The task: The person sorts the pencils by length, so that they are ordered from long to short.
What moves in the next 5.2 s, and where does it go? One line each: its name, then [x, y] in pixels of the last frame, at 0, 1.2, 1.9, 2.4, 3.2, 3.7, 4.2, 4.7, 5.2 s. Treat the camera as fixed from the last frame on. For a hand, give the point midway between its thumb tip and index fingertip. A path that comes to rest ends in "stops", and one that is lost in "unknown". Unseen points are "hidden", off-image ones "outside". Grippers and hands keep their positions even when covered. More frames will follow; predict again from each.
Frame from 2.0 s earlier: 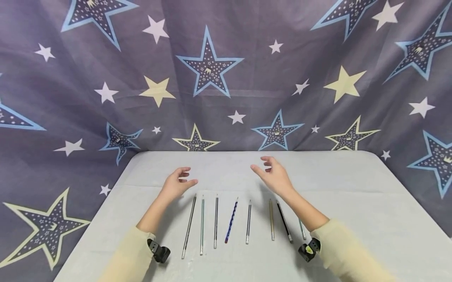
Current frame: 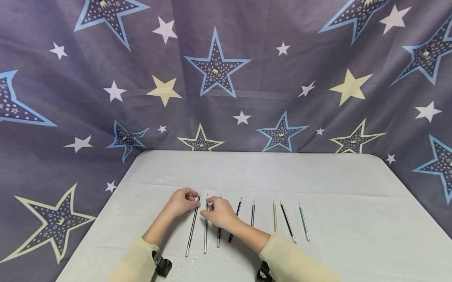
black striped pencil: [193, 224] [192, 224] [191, 223] [193, 222] [202, 211] [211, 207] [219, 201] [221, 193] [218, 183]
long green pencil: [206, 225] [206, 224] [206, 224] [206, 221] [218, 214] [230, 206] [241, 200] [245, 198] [248, 199]
left hand: [194, 199] [195, 201] [192, 200] [195, 194] [202, 184] [211, 180] [219, 174] [220, 166] [218, 158]
right hand: [200, 206] [199, 216] [201, 217] [198, 211] [212, 199] [224, 193] [235, 188] [239, 188] [241, 187]

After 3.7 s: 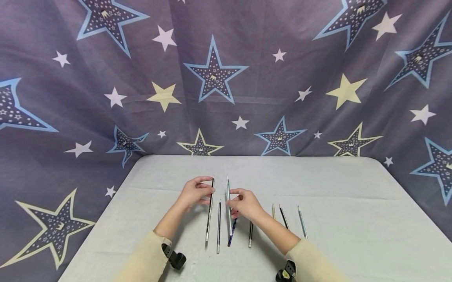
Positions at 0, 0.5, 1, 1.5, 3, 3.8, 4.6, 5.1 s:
black striped pencil: [210, 211] [218, 204] [220, 197] [217, 186] [198, 193] stops
long green pencil: [229, 210] [240, 204] [244, 202] [247, 203] [248, 202] [243, 199] [227, 197] [219, 196]
left hand: [210, 183] [218, 178] [219, 170] [217, 162] [198, 174] [199, 178] stops
right hand: [223, 196] [234, 191] [238, 191] [240, 191] [242, 190] [236, 187] [222, 183] [214, 183]

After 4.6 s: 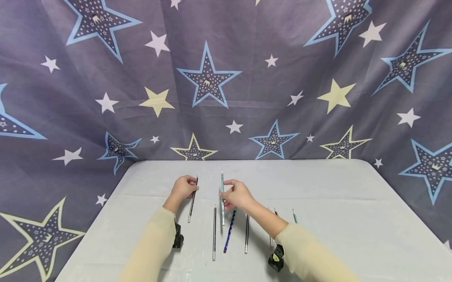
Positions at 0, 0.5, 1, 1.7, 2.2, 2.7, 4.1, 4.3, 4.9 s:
long green pencil: [222, 201] [214, 201] [211, 200] [205, 200] [201, 201] stops
right hand: [217, 188] [209, 188] [206, 188] [202, 188] [199, 189] stops

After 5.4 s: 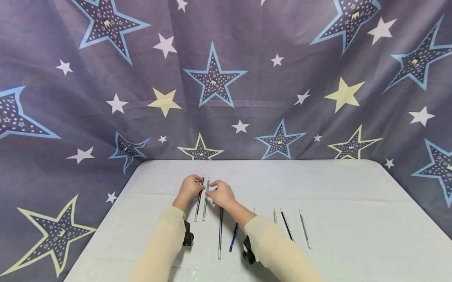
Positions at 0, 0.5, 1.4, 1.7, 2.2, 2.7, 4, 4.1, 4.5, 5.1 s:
long green pencil: [206, 199] [208, 187] stops
blue patterned pencil: [234, 236] [234, 236] [234, 236] [234, 236] [234, 236] [234, 236] [232, 226] [232, 226] [234, 227] [241, 229]
left hand: [199, 183] [201, 180] [213, 187] [216, 191] [219, 203] [219, 210] stops
right hand: [204, 188] [209, 188] [224, 194] [231, 197] [235, 207] [234, 210] [229, 215] [229, 216] [232, 215] [234, 217]

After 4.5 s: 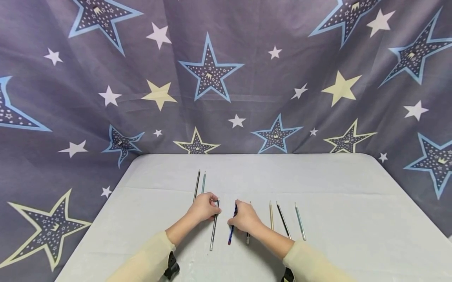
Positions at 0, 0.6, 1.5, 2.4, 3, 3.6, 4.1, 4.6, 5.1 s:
dark blue and silver striped pencil: [215, 224] [215, 224] [221, 217] [225, 214] [222, 210] [218, 206] [215, 201] [214, 197] [213, 194]
blue patterned pencil: [232, 223] [236, 224] [236, 217] stops
left hand: [215, 205] [215, 204] [219, 198] [222, 193] [219, 189] [216, 186] [212, 181] [211, 180] [212, 177]

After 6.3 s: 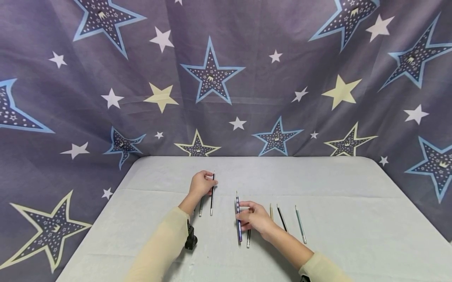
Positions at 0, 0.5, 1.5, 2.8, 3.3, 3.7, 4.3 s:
blue patterned pencil: [239, 219] [239, 219] [239, 217] [237, 203] [235, 199] [229, 198] [225, 197]
right hand: [232, 209] [233, 209] [232, 208] [231, 194] [229, 191] [224, 191] [220, 190]

